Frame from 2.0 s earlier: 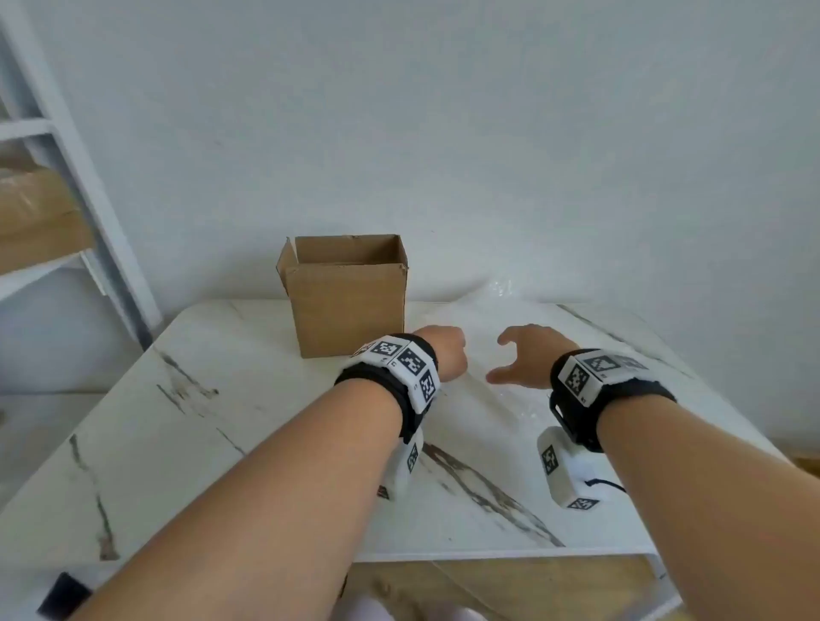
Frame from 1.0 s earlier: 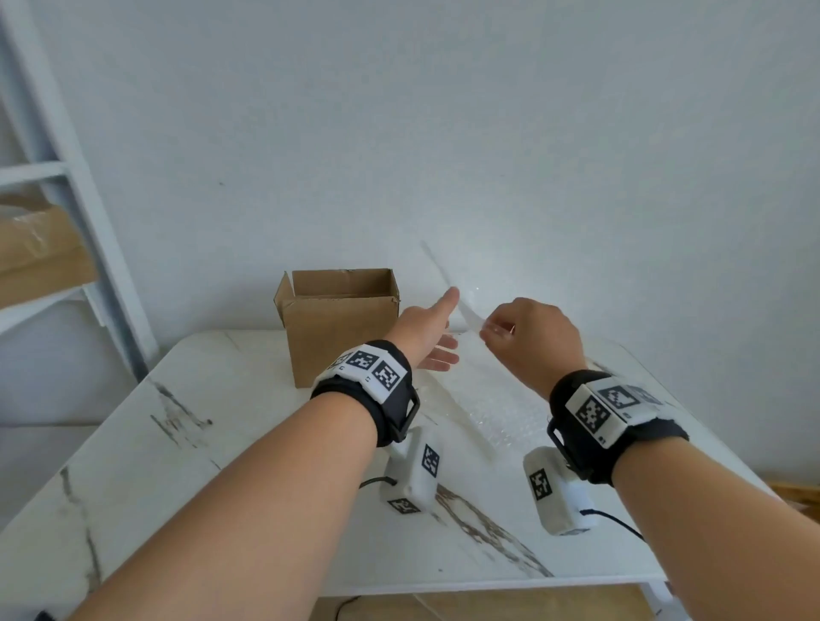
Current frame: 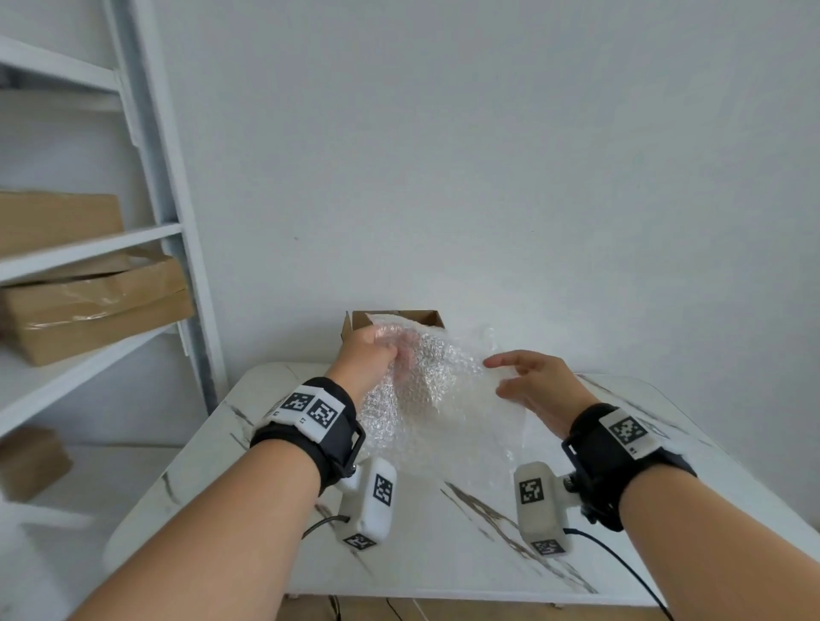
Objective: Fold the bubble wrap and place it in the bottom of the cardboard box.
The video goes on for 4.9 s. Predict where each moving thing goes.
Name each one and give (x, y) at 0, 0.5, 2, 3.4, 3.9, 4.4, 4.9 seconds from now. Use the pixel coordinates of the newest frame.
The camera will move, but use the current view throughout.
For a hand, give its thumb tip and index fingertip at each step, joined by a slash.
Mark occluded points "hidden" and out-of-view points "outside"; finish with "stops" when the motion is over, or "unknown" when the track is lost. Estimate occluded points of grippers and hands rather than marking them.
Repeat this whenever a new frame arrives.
small open cardboard box: (391, 346) (391, 346) (391, 346) (416, 407) (420, 403) (407, 403) (415, 412)
clear bubble wrap sheet: (438, 397) (444, 394) (451, 382) (489, 324) (464, 315) (451, 326) (438, 362)
left hand: (393, 349)/(395, 331) (408, 379)/(405, 341) (405, 361)/(425, 363) (409, 357)/(422, 343) (448, 321)/(451, 302) (394, 356)/(409, 338) (403, 418)/(391, 357)
right hand: (500, 396)/(484, 371) (503, 393)/(490, 351) (494, 364)/(473, 376) (501, 315)/(507, 307) (465, 315)/(453, 298) (451, 321)/(465, 320) (452, 349)/(457, 358)

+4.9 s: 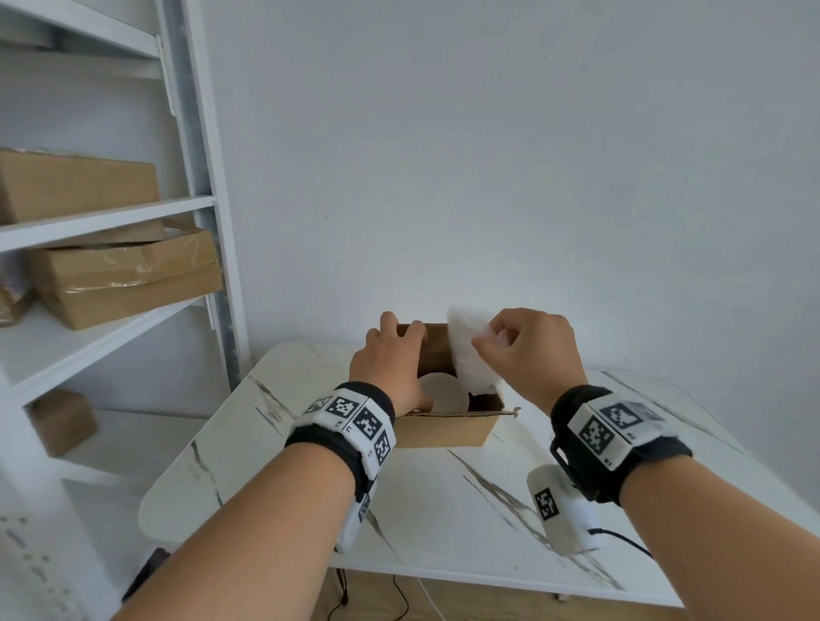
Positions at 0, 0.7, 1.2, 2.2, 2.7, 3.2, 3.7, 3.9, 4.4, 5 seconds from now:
small open cardboard box: (446, 397) (434, 400) (433, 384) (425, 391) (427, 394) (425, 392) (426, 393) (427, 394) (429, 393) (442, 386)
clear bubble wrap sheet: (471, 348) (420, 376) (401, 389) (402, 391) (402, 388) (404, 396) (406, 394) (402, 394) (403, 396) hidden
left hand: (431, 403)/(421, 341) (401, 396)/(405, 323) (401, 400)/(404, 318) (389, 406)/(374, 333) (389, 402)/(374, 329) (393, 396)/(374, 326) (392, 401)/(376, 327) (390, 402)/(374, 326) (390, 397)/(374, 326) (390, 370)/(386, 326)
right hand: (487, 336)/(492, 345) (433, 367)/(435, 372) (412, 387)/(417, 397) (414, 420)/(390, 420) (430, 401)/(394, 416) (424, 395)/(395, 409) (428, 410)/(424, 407) (419, 413)/(409, 415) (423, 405)/(394, 419) (480, 328)/(464, 338)

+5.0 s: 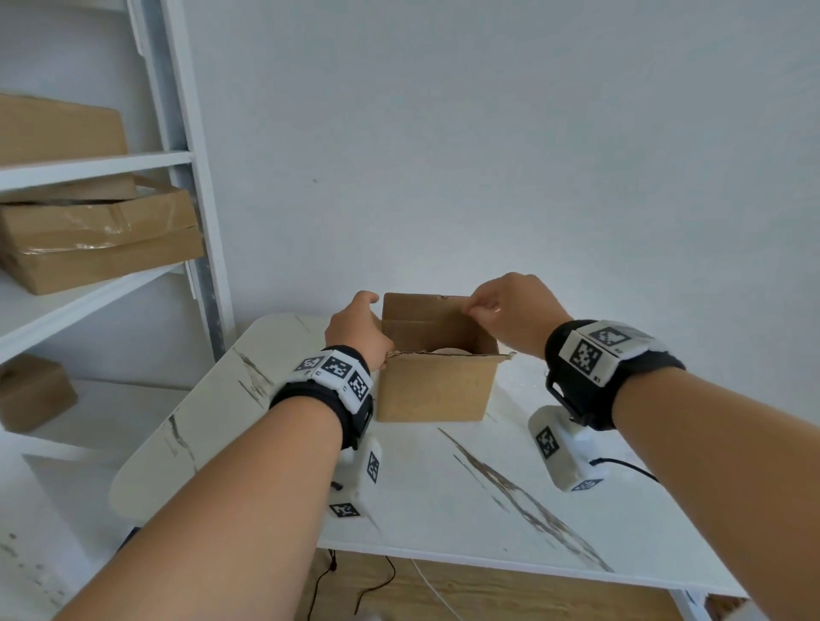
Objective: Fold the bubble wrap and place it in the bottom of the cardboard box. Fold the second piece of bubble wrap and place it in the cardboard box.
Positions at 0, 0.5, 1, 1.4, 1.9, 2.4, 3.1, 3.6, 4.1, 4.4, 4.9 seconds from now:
small open cardboard box: (437, 364) (458, 351) (457, 353) (478, 371) stops
clear bubble wrap sheet: (532, 391) (532, 391) (558, 369) (590, 280) (637, 201) (547, 245) (532, 257) (589, 212) (551, 233) (551, 311) (538, 298)
left hand: (382, 345)/(379, 299) (393, 341)/(393, 304) (396, 341)/(391, 303) (403, 285)/(383, 258) (471, 203)/(426, 191) (445, 237)/(434, 202) (441, 204)/(415, 205) (470, 206)/(413, 193) (455, 263)/(469, 252) (445, 265)/(458, 286) (480, 289)/(456, 292)
right hand: (478, 303)/(461, 313) (511, 388)/(529, 359) (543, 381)/(542, 402) (592, 301)/(575, 305) (599, 163)/(569, 164) (574, 218)/(582, 183) (574, 234)/(568, 239) (542, 233)/(538, 229) (542, 275)/(516, 256) (551, 273)/(523, 288) (512, 283)/(510, 257)

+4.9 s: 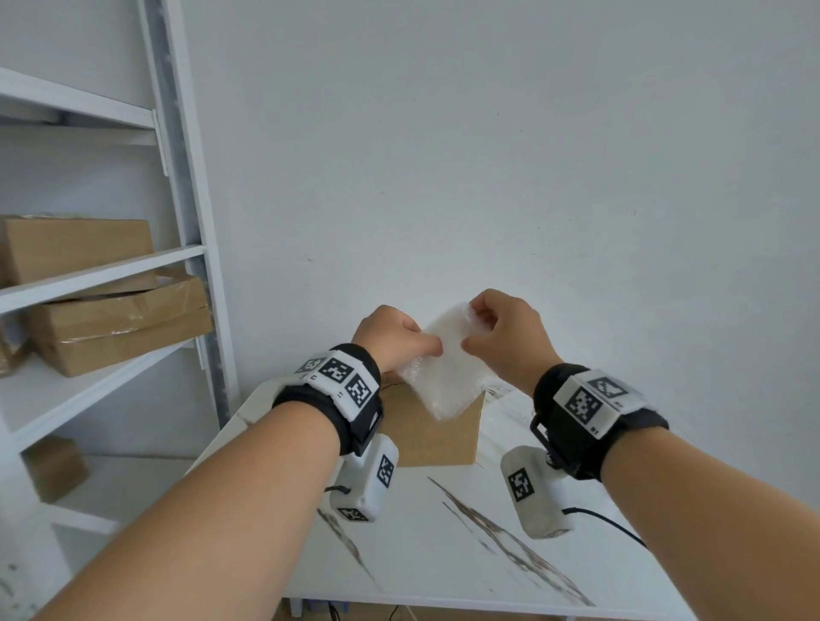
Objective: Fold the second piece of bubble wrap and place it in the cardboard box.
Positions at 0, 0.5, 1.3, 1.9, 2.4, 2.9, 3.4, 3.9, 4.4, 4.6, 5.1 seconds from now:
small open cardboard box: (432, 425) (432, 425) (427, 406) (422, 424) (426, 420) (422, 418) (433, 423) (443, 439) (439, 440) (439, 441) (425, 431)
clear bubble wrap sheet: (448, 362) (441, 342) (458, 324) (467, 379) (444, 411) (450, 414) (450, 410) (457, 402) (451, 411) (447, 417) (443, 421)
left hand: (446, 347)/(426, 351) (419, 334)/(424, 319) (438, 397)/(422, 362) (426, 413)/(411, 380) (374, 398)/(401, 375) (376, 397)/(400, 371) (391, 396)/(420, 365) (407, 387)/(411, 395) (403, 396)/(410, 403) stops
right hand: (472, 341)/(466, 319) (440, 344)/(442, 324) (464, 310)/(474, 318) (471, 375)/(484, 371) (447, 407)/(463, 393) (467, 393)/(480, 365) (466, 401)/(464, 410) (473, 398)/(471, 385) (465, 398)/(468, 399) (458, 410)/(465, 408) (463, 412)/(477, 417)

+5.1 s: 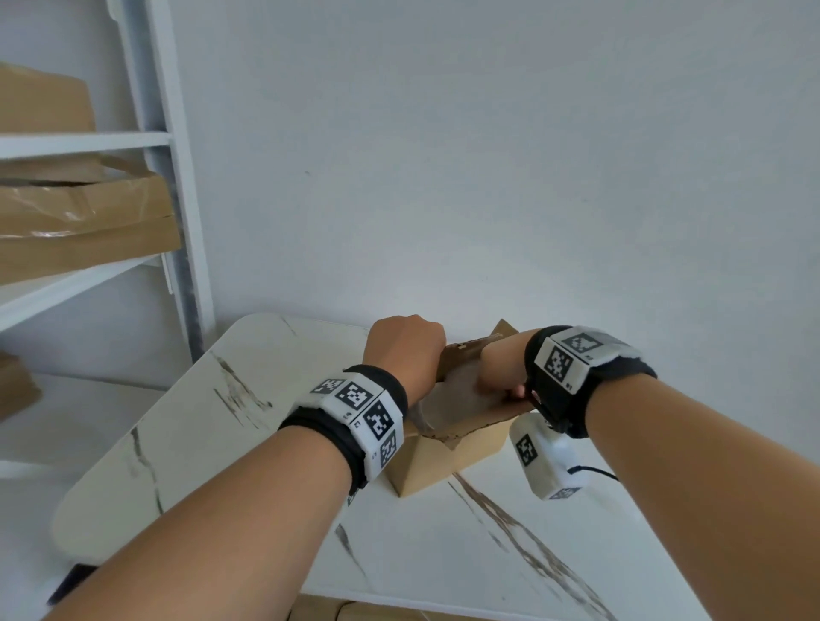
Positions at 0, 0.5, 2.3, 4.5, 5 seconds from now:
small open cardboard box: (455, 416) (454, 421) (471, 414) (475, 417) (480, 417)
clear bubble wrap sheet: (459, 391) (433, 399) (473, 389) (483, 394) (485, 388)
left hand: (414, 353)/(422, 364) (422, 350)/(423, 361) (436, 355)/(440, 362) (439, 355)/(445, 363) (439, 360)/(445, 370)
right hand: (483, 382)/(503, 392) (444, 385)/(459, 394) (479, 383)/(499, 377) (503, 384)/(501, 396) (509, 383)/(500, 384)

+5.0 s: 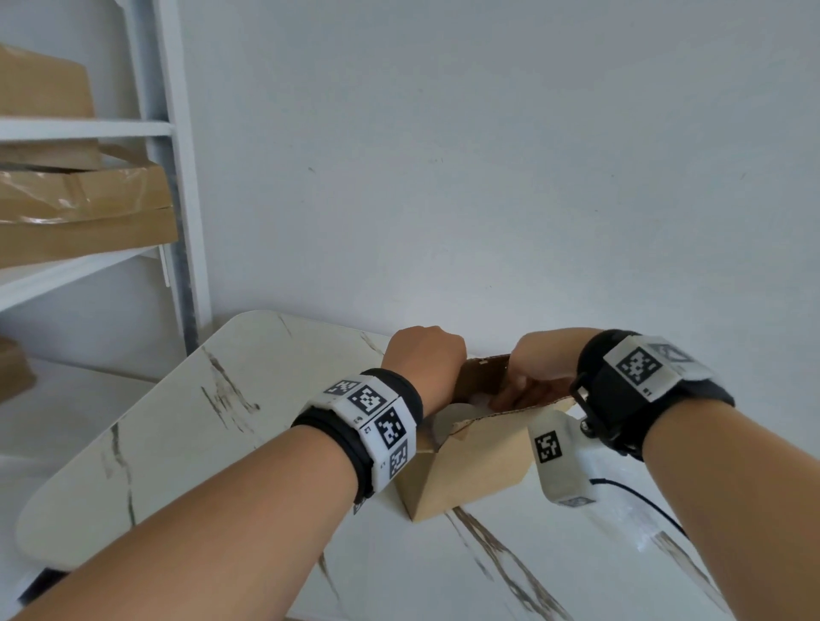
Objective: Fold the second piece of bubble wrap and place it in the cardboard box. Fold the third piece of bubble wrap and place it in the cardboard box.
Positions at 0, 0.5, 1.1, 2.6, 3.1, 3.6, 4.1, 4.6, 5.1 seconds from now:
small open cardboard box: (471, 438) (478, 432) (471, 434) (469, 402) (477, 417) stops
clear bubble wrap sheet: (618, 512) hidden hidden (573, 414) (617, 302) (603, 249) (515, 318) (546, 277) (537, 282)
left hand: (434, 372)/(440, 383) (443, 374)/(438, 372) (428, 373)/(413, 382) (411, 342)/(399, 348) (451, 291)/(452, 267) (514, 223)/(470, 199) (454, 283)/(465, 226) (466, 273)/(457, 256) (444, 274)/(459, 269)
right hand: (507, 400)/(497, 400) (500, 398)/(480, 377) (465, 427)/(432, 423) (544, 412)/(553, 435) (646, 308)/(617, 306) (696, 188)/(686, 193) (604, 319)/(599, 265) (635, 253)/(621, 246) (609, 303)/(593, 294)

